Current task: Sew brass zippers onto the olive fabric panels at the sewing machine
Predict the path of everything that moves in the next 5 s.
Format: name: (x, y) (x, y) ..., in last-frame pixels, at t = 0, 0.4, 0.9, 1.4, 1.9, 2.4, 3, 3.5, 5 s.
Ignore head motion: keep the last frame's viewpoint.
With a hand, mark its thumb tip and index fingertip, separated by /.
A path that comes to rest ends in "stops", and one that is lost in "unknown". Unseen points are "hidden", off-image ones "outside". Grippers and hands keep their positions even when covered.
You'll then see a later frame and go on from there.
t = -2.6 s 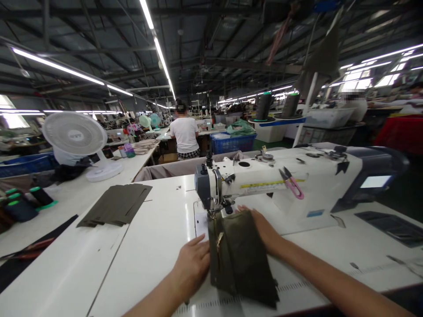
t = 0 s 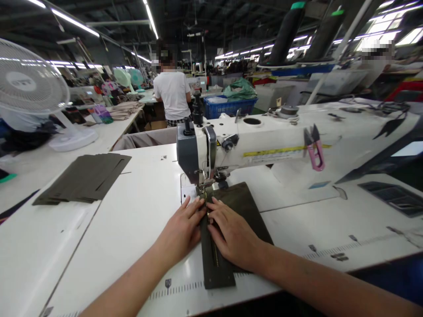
olive fabric panel with brass zipper and facing strip: (231, 231) (232, 231) (231, 224) (227, 220) (235, 223) (234, 210) (228, 199) (223, 204) (231, 191)
left hand: (196, 227)/(210, 210) (195, 226)/(209, 210) (198, 219)/(210, 206) (198, 222)/(208, 211) (202, 221)/(208, 217) (205, 217)/(209, 213) (202, 206)/(207, 202) (193, 217)/(208, 200) (201, 200)/(206, 200)
right hand: (213, 225)/(207, 217) (211, 223)/(206, 210) (210, 217)/(206, 204) (222, 228)/(217, 227) (223, 256)/(208, 242) (223, 239)/(210, 229) (213, 223)/(204, 212) (209, 189)/(211, 192) (213, 206)/(204, 195)

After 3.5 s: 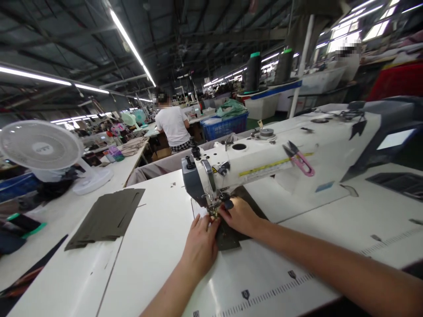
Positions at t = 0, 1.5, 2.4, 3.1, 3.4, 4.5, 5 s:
olive fabric panel with brass zipper and facing strip: (237, 222) (241, 208) (237, 202) (237, 201) (229, 205) (242, 222) (248, 229)
left hand: (210, 239)/(221, 220) (214, 221)/(219, 220) (212, 220)/(215, 220) (212, 217)/(213, 218) (214, 225)/(218, 219) (201, 223)/(211, 238) (273, 274)/(270, 240)
right hand: (220, 209)/(223, 211) (227, 225)/(217, 215) (225, 215)/(219, 219) (222, 215)/(219, 219) (242, 210)/(239, 206) unknown

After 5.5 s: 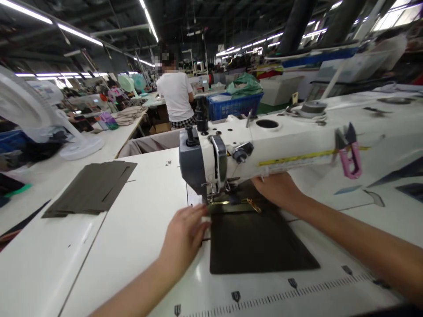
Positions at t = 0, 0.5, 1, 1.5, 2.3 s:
olive fabric panel with brass zipper and facing strip: (254, 233) (251, 230) (251, 229) (248, 225) (248, 226)
left hand: (211, 221)/(217, 214) (209, 214)/(214, 214) (210, 210)/(212, 210) (209, 208)/(211, 209) (206, 210)/(210, 211)
right hand: (242, 183)/(242, 187) (221, 209)/(215, 209) (220, 206)/(217, 209) (219, 204)/(217, 208) (219, 205)/(215, 202)

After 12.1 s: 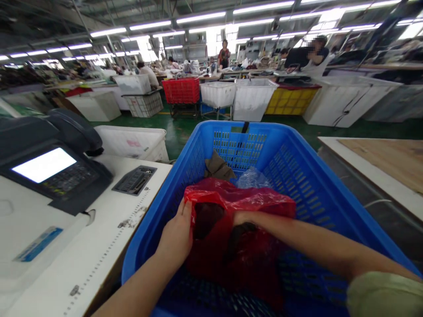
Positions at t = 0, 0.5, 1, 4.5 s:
red plastic bag: (235, 236) (290, 231) hidden (219, 224)
large bundle of olive zippered panels: hidden (270, 103) (114, 209) (116, 249)
small bunch of olive zippered fabric: (217, 167) (217, 167) (217, 167) (196, 119)
left hand: (186, 226)/(192, 200) (190, 238)/(201, 208) unknown

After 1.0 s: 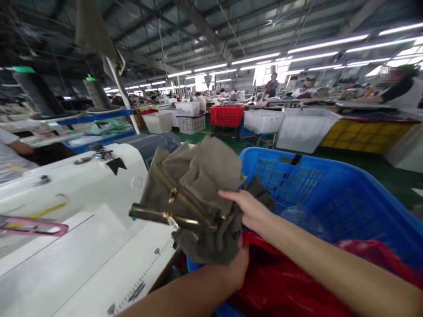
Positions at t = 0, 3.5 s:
large bundle of olive zippered panels: (195, 198) (189, 228)
small bunch of olive zippered fabric: (259, 194) (260, 146)
right hand: (220, 185)/(217, 187) (250, 171)/(252, 175)

